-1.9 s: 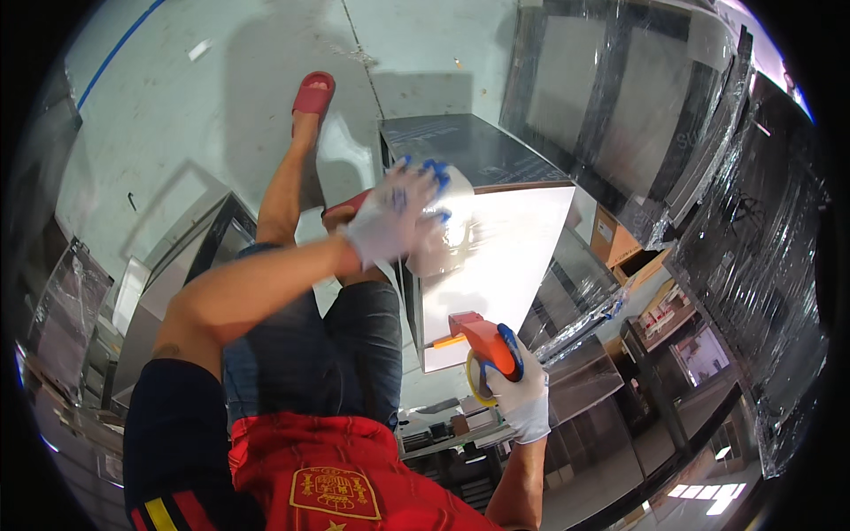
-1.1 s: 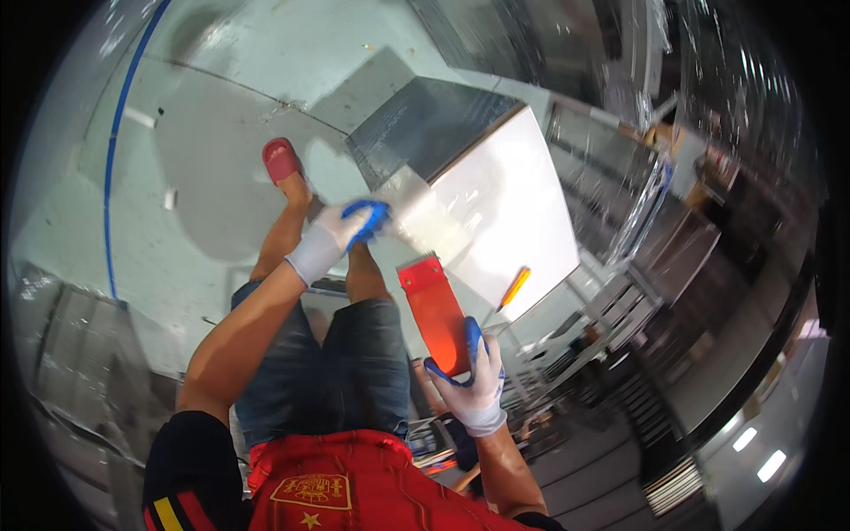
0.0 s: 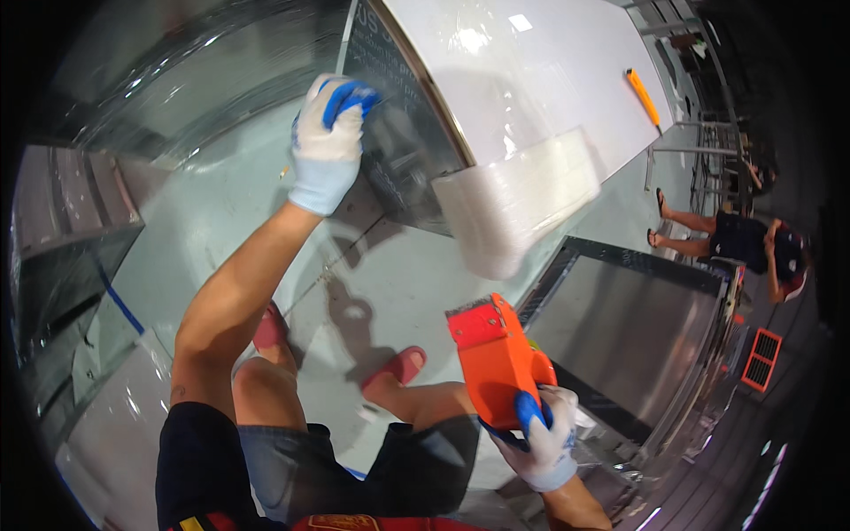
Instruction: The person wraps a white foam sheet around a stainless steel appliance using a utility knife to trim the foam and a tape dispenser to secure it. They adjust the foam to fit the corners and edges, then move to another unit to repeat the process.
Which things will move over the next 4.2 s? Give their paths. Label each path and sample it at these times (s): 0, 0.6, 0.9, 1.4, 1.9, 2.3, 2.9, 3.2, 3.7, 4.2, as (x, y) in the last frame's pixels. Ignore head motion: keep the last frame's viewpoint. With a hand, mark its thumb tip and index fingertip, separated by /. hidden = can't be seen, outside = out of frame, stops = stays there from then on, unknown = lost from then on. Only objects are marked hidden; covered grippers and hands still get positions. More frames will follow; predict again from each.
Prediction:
orange tape dispenser: (497, 361) (478, 316) (487, 321) (538, 348) (564, 332) (587, 265) (612, 233) (573, 251) (528, 333) (483, 338)
white foam sheet: (511, 199) (511, 199) (511, 199) (511, 199) (511, 199) (535, 179) (544, 187) (540, 172) (533, 222) (533, 222)
left hand: (357, 107)/(359, 100) (386, 48)/(324, 34) (444, 132)/(410, 50) (446, 123)/(398, 40) (433, 100)/(390, 40) (470, 237)/(510, 228) (467, 241)/(508, 184) (491, 196)/(517, 167) (527, 278)/(517, 275) (460, 278)/(460, 273)
right hand: (490, 426)/(507, 401) (461, 376)/(462, 345) (472, 373)/(468, 345) (522, 372)/(527, 371) (551, 360)/(561, 346) (578, 283)/(577, 268) (578, 242)/(578, 221) (556, 266)/(581, 251) (507, 363)/(527, 356) (479, 377)/(482, 373)

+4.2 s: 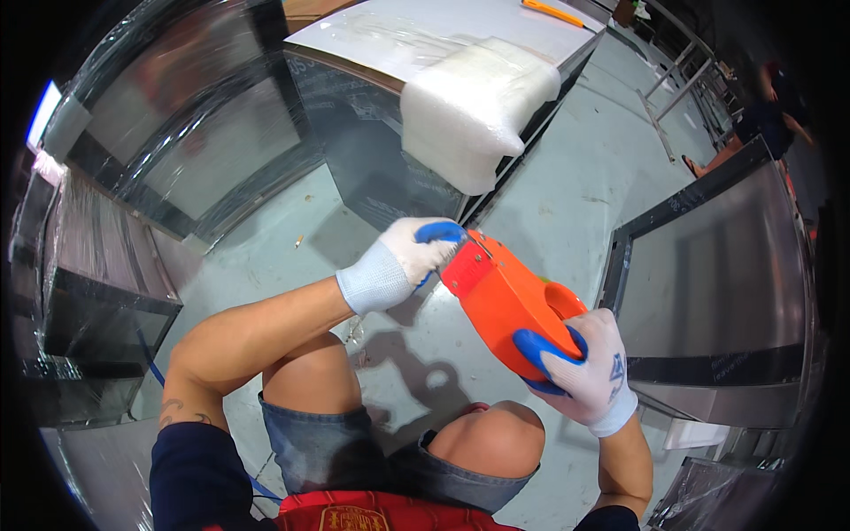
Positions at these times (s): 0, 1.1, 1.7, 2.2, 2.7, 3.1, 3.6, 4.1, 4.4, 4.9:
orange tape dispenser: (513, 305) (615, 307) (564, 143) (579, 190) (548, 479) (698, 365) (617, 138) (625, 58) (646, 82) (603, 78)
white foam sheet: (473, 109) (473, 109) (462, 101) (469, 125) (701, 192) stops
white foam sheet: hidden hidden hidden hidden hidden (313, 115) (313, 115) (313, 115) (321, 128) (376, 211)
white-topped steel appliance: (432, 80) (432, 80) (432, 80) (432, 80) (458, 91) (513, 141) (556, 128) stops
left hand: (455, 238)/(462, 244) (347, 92)/(302, 70) (483, 210)/(504, 171) (519, 207)/(532, 179) (298, 45)/(292, 67) (389, 174)/(378, 175) (381, 188)/(375, 198) (338, 137)/(306, 137) (317, 160)/(313, 161) (329, 235)/(324, 221)
right hand: (536, 378)/(523, 349) (625, 352)/(633, 331) (571, 172)/(557, 141) (575, 220)/(591, 181) (537, 479)/(555, 464) (713, 398)/(720, 364) (653, 147)/(640, 153) (594, 70)/(644, 81) (658, 51)/(659, 105) (648, 77)/(616, 102)

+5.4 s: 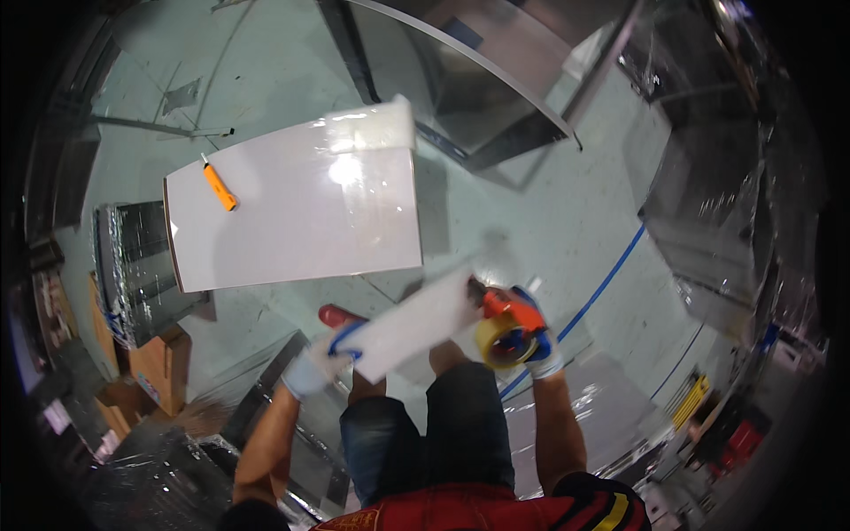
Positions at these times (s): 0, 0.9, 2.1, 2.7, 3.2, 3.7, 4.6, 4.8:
orange tape dispenser: (506, 323) (470, 343) (413, 339) (426, 334) (419, 338) (426, 332) (446, 322) (447, 320)
white foam sheet: (414, 323) (405, 251) (410, 254) (410, 252) (416, 257) (451, 253) stops
left hand: (351, 357)/(355, 328) (382, 279)/(422, 251) (413, 264)/(431, 251) (410, 256)/(423, 246) (414, 260)/(422, 246) (477, 229)/(487, 231) (446, 249)/(441, 246) (458, 229)/(458, 223)
right hand: (532, 326)/(513, 293) (485, 372)/(487, 339) (416, 366)/(424, 349) (429, 356)/(434, 342) (423, 360)/(426, 344) (418, 360)/(433, 345) (418, 349)/(465, 337) (419, 344)/(459, 333)

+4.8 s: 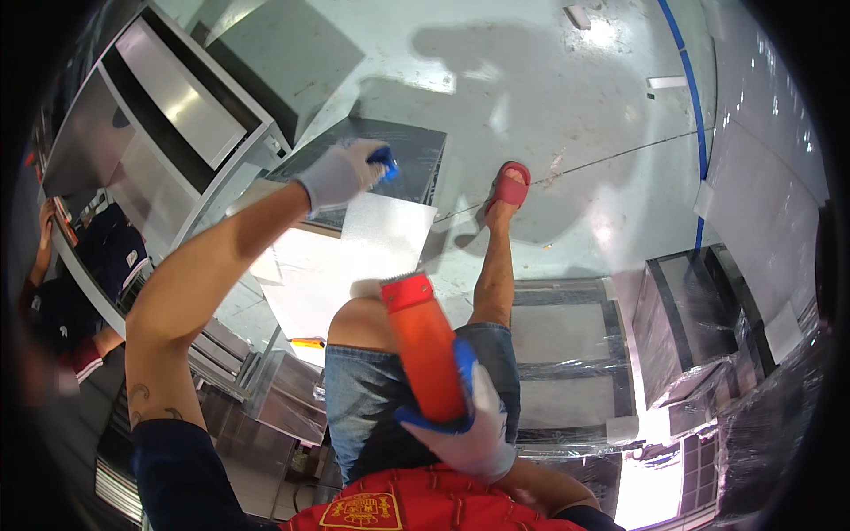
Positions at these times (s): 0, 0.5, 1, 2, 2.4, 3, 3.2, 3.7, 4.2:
orange tape dispenser: (425, 348) (397, 328) (377, 316) (370, 321) (374, 316) (375, 400) (381, 403) (385, 371) (387, 381)
white foam sheet: (385, 239) (385, 239) (385, 239) (386, 249) (392, 242) (388, 258) (389, 252) (391, 240) (402, 240)
left hand: (387, 173)/(389, 158) (429, 115)/(429, 109) (425, 172)/(429, 159) (376, 264)/(379, 225) (381, 246)/(378, 220) (385, 252)/(379, 198) (384, 244)/(382, 191) (390, 303)/(409, 289) (410, 319)/(413, 282)
right hand: (401, 418)/(452, 345) (351, 420)/(394, 340) (338, 379)/(373, 316) (344, 355)/(372, 305) (348, 355)/(370, 306) (359, 424)/(373, 403) (366, 419)/(379, 400) (374, 362)/(380, 344) (384, 381)/(390, 355)

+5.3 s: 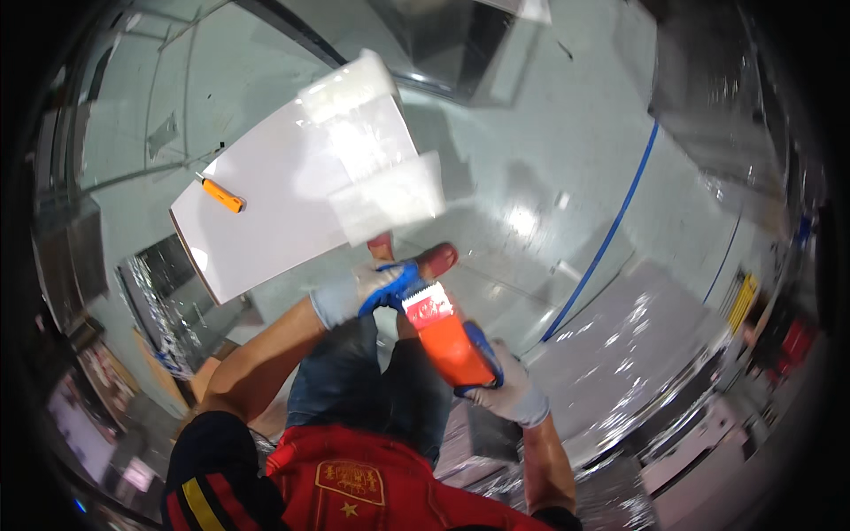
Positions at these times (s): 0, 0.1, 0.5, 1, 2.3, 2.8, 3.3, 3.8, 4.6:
orange tape dispenser: (449, 337) (451, 330) (431, 287) (486, 167) (443, 169) (437, 175) (524, 165) (500, 209) (518, 160)
white foam sheet: (389, 198) (389, 198) (389, 198) (389, 198) (381, 230) (375, 239) (395, 204) stops
left hand: (405, 268)/(420, 283) (406, 279)/(415, 283) (379, 270)/(386, 269) (287, 242)/(281, 247) (431, 232)/(430, 202) (409, 204)/(416, 189) (479, 175)/(490, 173) (448, 222)/(453, 215) (291, 237)/(260, 254)
right hand: (460, 394)/(472, 332) (469, 387)/(474, 322) (467, 343)/(444, 259) (531, 193)/(484, 145) (464, 180)/(450, 159) (449, 185)/(444, 163) (548, 189)/(525, 149) (551, 229)/(491, 185) (555, 179)/(515, 139)

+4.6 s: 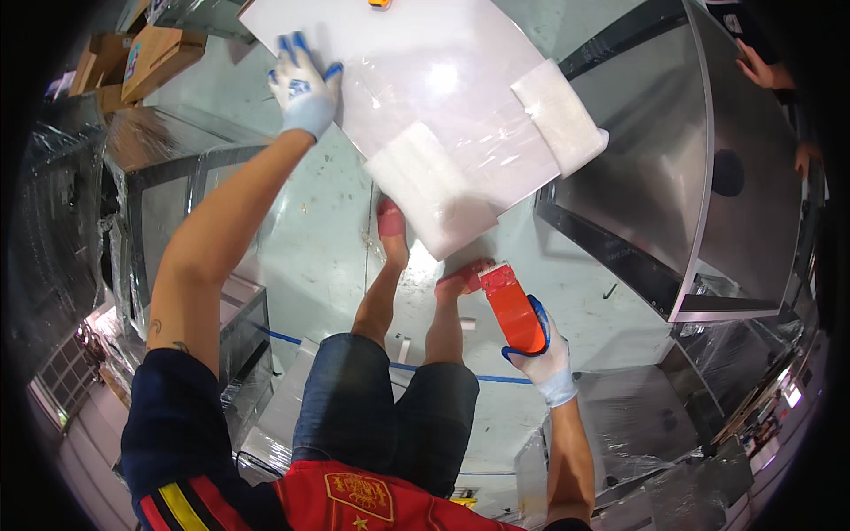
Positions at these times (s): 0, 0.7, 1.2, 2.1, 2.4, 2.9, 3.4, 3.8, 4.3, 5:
orange tape dispenser: (513, 309) (530, 345) (462, 218) (522, 326) (556, 211) (490, 119) (501, 119) (506, 119) (501, 128) (491, 140)
white foam sheet: (430, 189) (430, 189) (407, 181) (427, 193) stops
left hand: (348, 71)/(317, 40) (400, 166)/(410, 122) (446, 203)/(454, 197) (431, 228)/(443, 225) (432, 230)/(440, 216) (448, 203)/(451, 204) (459, 207)/(465, 208) (448, 199)/(467, 201) (348, 299)/(363, 300) (221, 279)/(242, 280)
right hand: (505, 352)/(533, 299) (522, 376)/(541, 336) (456, 243)/(473, 215) (511, 341)/(534, 318) (532, 254)/(580, 205) (489, 161)/(501, 102) (500, 162)/(512, 106) (507, 164)/(517, 107) (486, 176)/(509, 135) (479, 185)/(488, 147)

